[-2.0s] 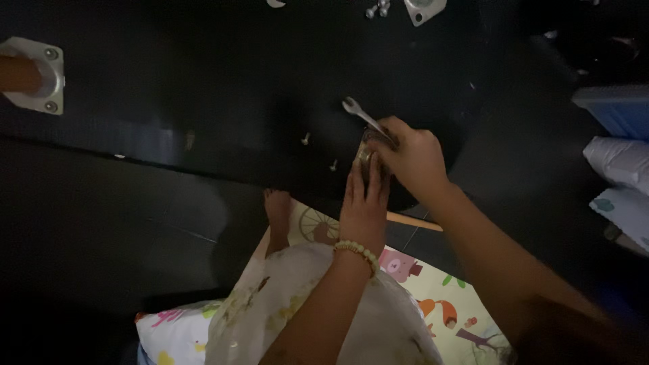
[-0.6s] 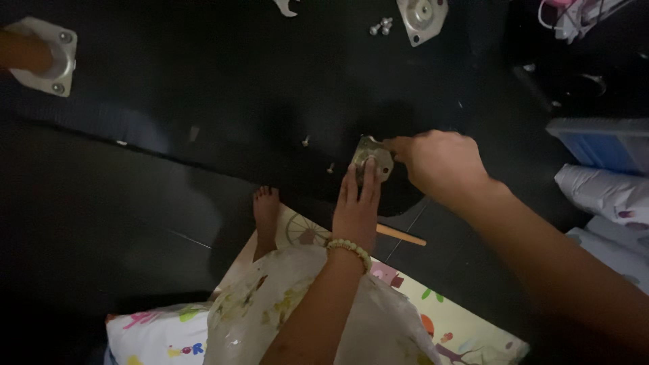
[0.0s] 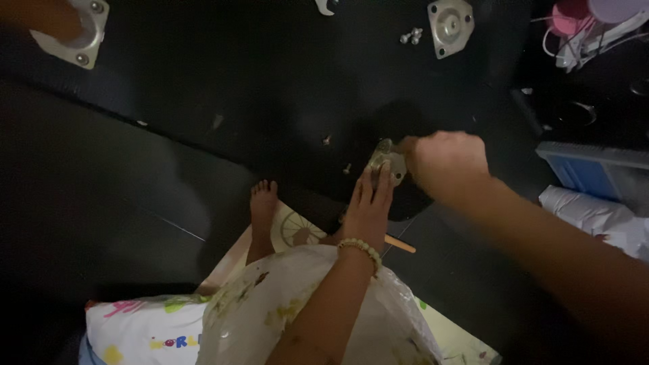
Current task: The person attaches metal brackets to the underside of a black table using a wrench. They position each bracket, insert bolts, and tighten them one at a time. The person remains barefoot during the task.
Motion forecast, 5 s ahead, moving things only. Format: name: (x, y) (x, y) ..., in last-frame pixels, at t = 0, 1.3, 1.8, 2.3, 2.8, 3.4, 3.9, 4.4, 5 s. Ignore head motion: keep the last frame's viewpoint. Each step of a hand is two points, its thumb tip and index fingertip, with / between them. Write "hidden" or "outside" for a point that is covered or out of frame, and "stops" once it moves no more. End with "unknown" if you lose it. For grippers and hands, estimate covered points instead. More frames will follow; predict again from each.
small silver wrench: (405, 148) (402, 155) (402, 155) (402, 153) (398, 145) (393, 136) (422, 117) (416, 131) (409, 133)
left hand: (379, 216)/(389, 175) (379, 206)/(390, 170) (378, 213)/(393, 173) (373, 215)/(389, 178) (381, 205)/(392, 171) (380, 206)/(397, 175) (369, 206)/(393, 166) (372, 204)/(389, 166) (369, 210)/(389, 169)
right hand: (419, 168)/(420, 165) (425, 193)/(403, 150) (417, 174)/(406, 154) (424, 186)/(403, 151) (392, 169)/(402, 147) (404, 134)/(412, 127) (433, 111)/(428, 109) (427, 129)/(419, 125) (422, 130)/(412, 128)

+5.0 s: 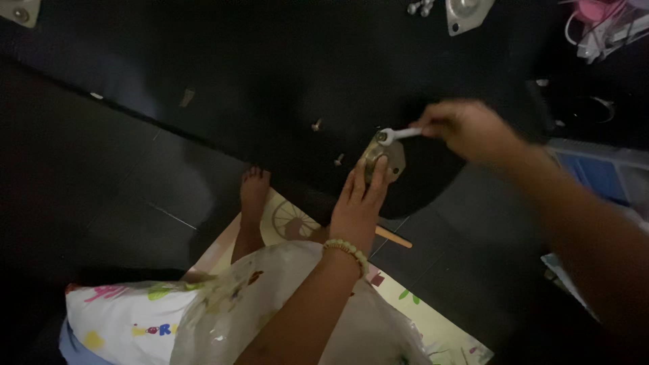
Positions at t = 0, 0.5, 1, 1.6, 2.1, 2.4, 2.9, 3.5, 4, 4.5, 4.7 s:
small silver wrench: (411, 133) (397, 163) (382, 172) (420, 157) (431, 147) (425, 163) (412, 147) (413, 139) (393, 169) (426, 153) (426, 148)
right hand: (425, 130)/(415, 127) (404, 176)/(405, 169) (373, 177)/(367, 191) (429, 173)/(434, 160) (438, 160)/(433, 142) (433, 175)/(429, 159) (428, 159)/(421, 144) (434, 144)/(424, 131) (397, 182)/(403, 176) (430, 171)/(429, 162) (445, 151)/(440, 147)

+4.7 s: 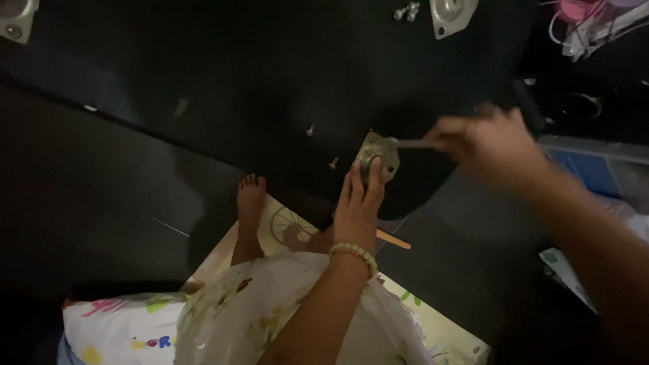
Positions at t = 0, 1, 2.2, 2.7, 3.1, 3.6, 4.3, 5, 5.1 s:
small silver wrench: (418, 144) (404, 137) (366, 167) (420, 148) (408, 128) (407, 131) (384, 173) (420, 161) (418, 151)
left hand: (358, 208)/(382, 163) (357, 206)/(382, 165) (338, 181)/(364, 160) (366, 208)/(385, 164) (365, 203)/(388, 153) (357, 208)/(384, 162) (365, 216)/(381, 174) (363, 219)/(386, 171) (365, 223)/(384, 172)
right hand: (437, 146)/(431, 142) (420, 135)/(414, 132) (374, 167)/(360, 170) (441, 150)/(425, 140) (431, 124)/(412, 121) (428, 125)/(416, 121) (388, 181)/(389, 178) (440, 163)/(428, 158) (438, 152)/(421, 145)

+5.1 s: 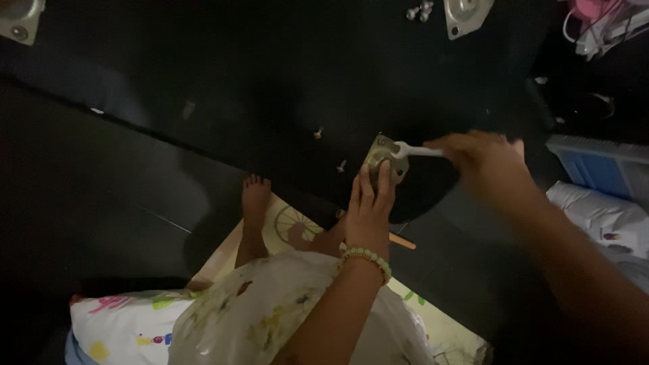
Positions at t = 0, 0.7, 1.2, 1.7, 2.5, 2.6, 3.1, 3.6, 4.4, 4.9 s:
small silver wrench: (427, 152) (411, 133) (411, 128) (405, 164) (418, 116) (418, 113) (414, 113) (416, 138) (409, 124) (405, 112)
left hand: (371, 224)/(392, 173) (365, 223)/(389, 171) (367, 221)/(391, 168) (372, 220)/(392, 170) (373, 211)/(396, 162) (370, 215)/(395, 164) (367, 219)/(393, 167) (370, 218)/(392, 169) (398, 225)/(386, 179) (401, 231)/(388, 176)
right hand: (448, 153)/(430, 146) (455, 136)/(414, 126) (443, 121)/(415, 116) (415, 178)/(410, 162) (462, 106)/(424, 106) (458, 104)/(420, 104) (447, 105)/(419, 101) (434, 139)/(424, 138) (442, 122)/(416, 116) (427, 103)/(410, 104)

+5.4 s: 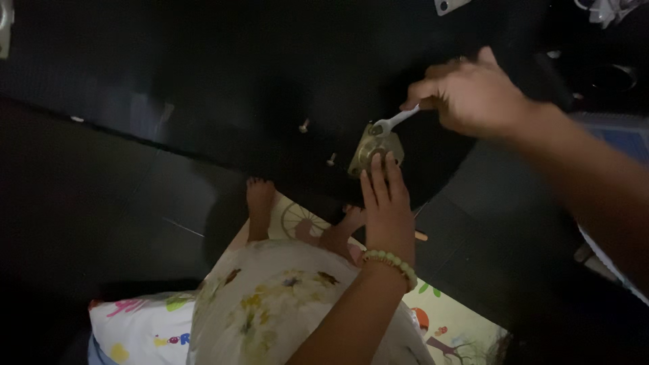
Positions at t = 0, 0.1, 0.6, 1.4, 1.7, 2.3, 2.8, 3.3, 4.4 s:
small silver wrench: (405, 115) (405, 120) (458, 119) (445, 124) (446, 123) (443, 124) stops
small metal bolt: (376, 130) (374, 132) (370, 142) stops
small metal bolt: (331, 159) (331, 159) (331, 159) (372, 181) (373, 177) (372, 178) (371, 178) (367, 180) hidden
left hand: (354, 247)/(389, 178) (354, 248)/(389, 177) (378, 207)/(385, 173) (351, 194)/(350, 183) (349, 188)/(350, 176) (349, 190)/(353, 173) (350, 184)/(358, 174) (352, 183)/(350, 174) (382, 180)/(386, 173)
right hand: (434, 111)/(411, 107) (432, 117)/(411, 115) (439, 145)/(449, 134) (422, 158)/(446, 141) (424, 156)/(447, 140) (420, 158)/(442, 141) stops

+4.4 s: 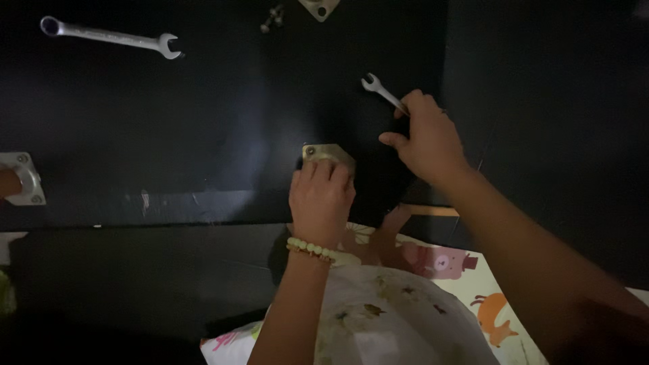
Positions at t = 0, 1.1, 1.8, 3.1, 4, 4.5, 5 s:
small silver wrench: (390, 97) (387, 104) (366, 170) (401, 183) (376, 222) (383, 219) (347, 204)
left hand: (345, 180)/(342, 173) (347, 185)/(349, 175) (350, 208)/(287, 156) (335, 184)/(316, 151) (321, 187)/(315, 181) (320, 191)/(315, 188) (330, 203)/(309, 184)
right hand: (382, 141)/(400, 117) (381, 145)/(400, 122) (364, 183)/(374, 168) (409, 199)/(400, 177) (383, 234)/(375, 217) (388, 228)/(379, 210) (372, 239)/(353, 198)

